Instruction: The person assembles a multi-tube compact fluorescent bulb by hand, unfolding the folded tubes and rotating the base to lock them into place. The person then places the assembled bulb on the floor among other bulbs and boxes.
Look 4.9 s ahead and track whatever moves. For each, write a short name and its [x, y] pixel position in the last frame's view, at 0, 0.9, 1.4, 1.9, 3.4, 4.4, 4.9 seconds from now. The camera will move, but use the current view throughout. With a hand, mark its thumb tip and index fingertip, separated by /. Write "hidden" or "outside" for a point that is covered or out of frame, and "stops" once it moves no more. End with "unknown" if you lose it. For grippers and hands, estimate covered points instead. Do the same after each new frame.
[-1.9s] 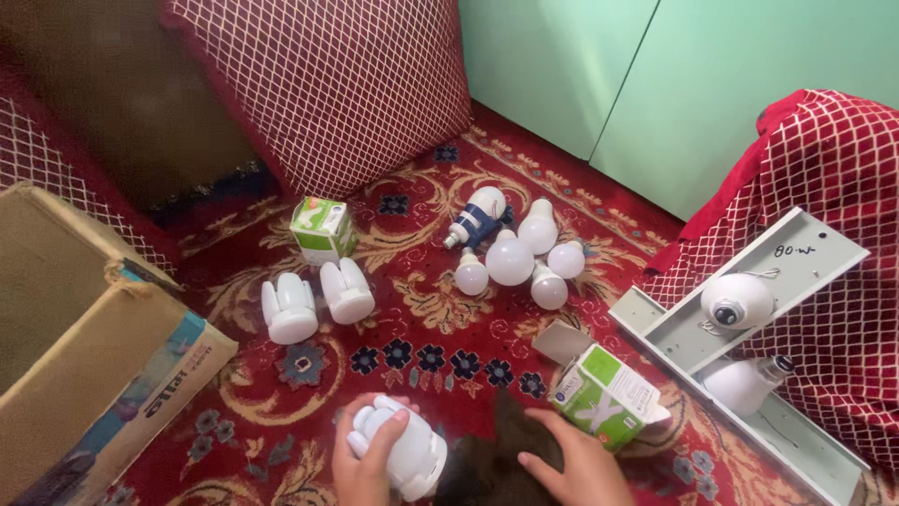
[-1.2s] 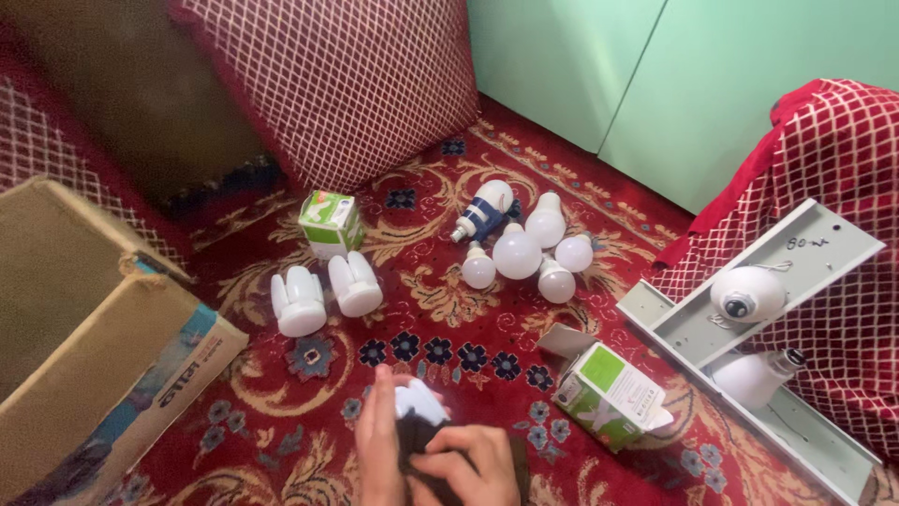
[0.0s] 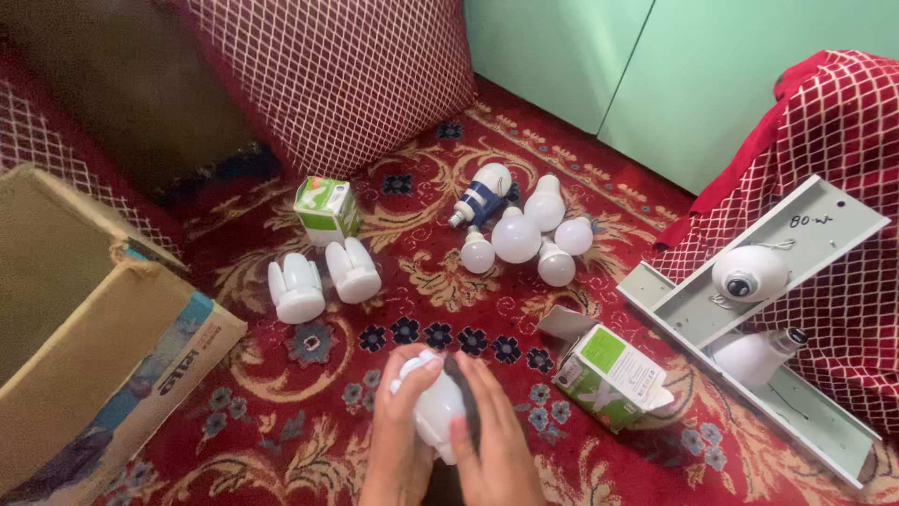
white folding multi-tube bulb: [435, 403] [402, 418] [445, 440] [444, 404] [403, 285] [503, 236] [503, 236]
dark cleaning cloth: [461, 422] [481, 443] [491, 447] [478, 429] hidden hidden hidden
left hand: [432, 362]/[434, 353] [419, 362]/[394, 362] [444, 395]/[451, 373] [449, 370]/[450, 368] [439, 281]/[402, 261] [396, 262]/[387, 250] [347, 409]/[333, 335]
right hand: [458, 415]/[470, 362] [414, 456]/[457, 371] [440, 482]/[429, 411] [457, 430]/[480, 367] [486, 431]/[488, 395] [494, 424]/[501, 395] [594, 393]/[603, 376]

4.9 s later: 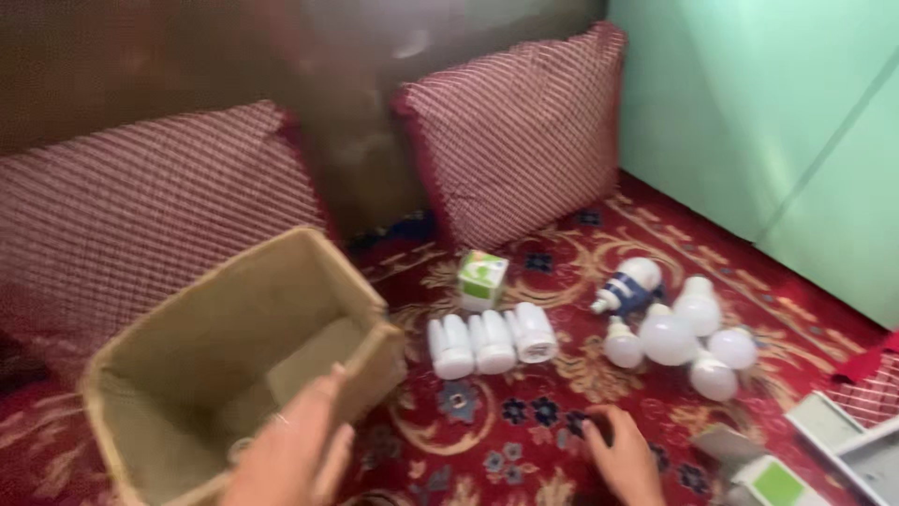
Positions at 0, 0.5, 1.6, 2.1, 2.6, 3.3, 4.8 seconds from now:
dark cleaning cloth: hidden hidden [558, 483] [505, 444] [468, 458] [490, 462] [516, 371]
white cone-shaped bulb body: hidden [382, 381] [415, 313] [449, 377] [470, 402] [493, 426] [492, 406]
large open cardboard box: [239, 372] [357, 368] [115, 364] stops
left hand: [345, 435]/[335, 364] [386, 452]/[396, 441] [419, 301]/[439, 270] [407, 360]/[427, 355] [458, 361]/[461, 374] [483, 388]/[495, 402] [463, 392]/[472, 395]
right hand: [581, 422]/[591, 406] [496, 375]/[515, 327] [518, 389]/[519, 374] [504, 453]/[509, 443] [442, 442]/[460, 395] [457, 445]/[497, 407] [519, 375]/[512, 398]

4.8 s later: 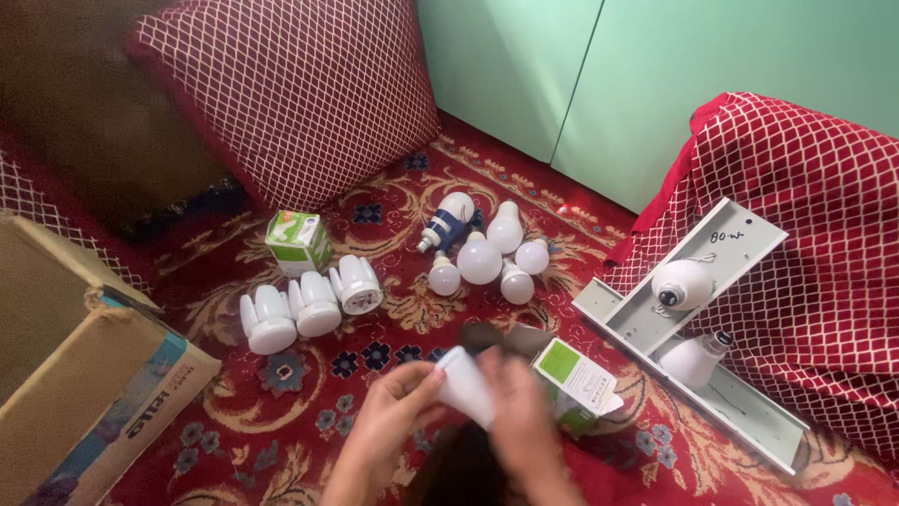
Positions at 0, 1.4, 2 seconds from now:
dark cleaning cloth: [485, 351] [483, 362] [451, 366]
white cone-shaped bulb body: [465, 387] [461, 379] [437, 389]
right hand: [489, 356]/[485, 378] [443, 409]/[451, 360] [417, 412]/[463, 330]

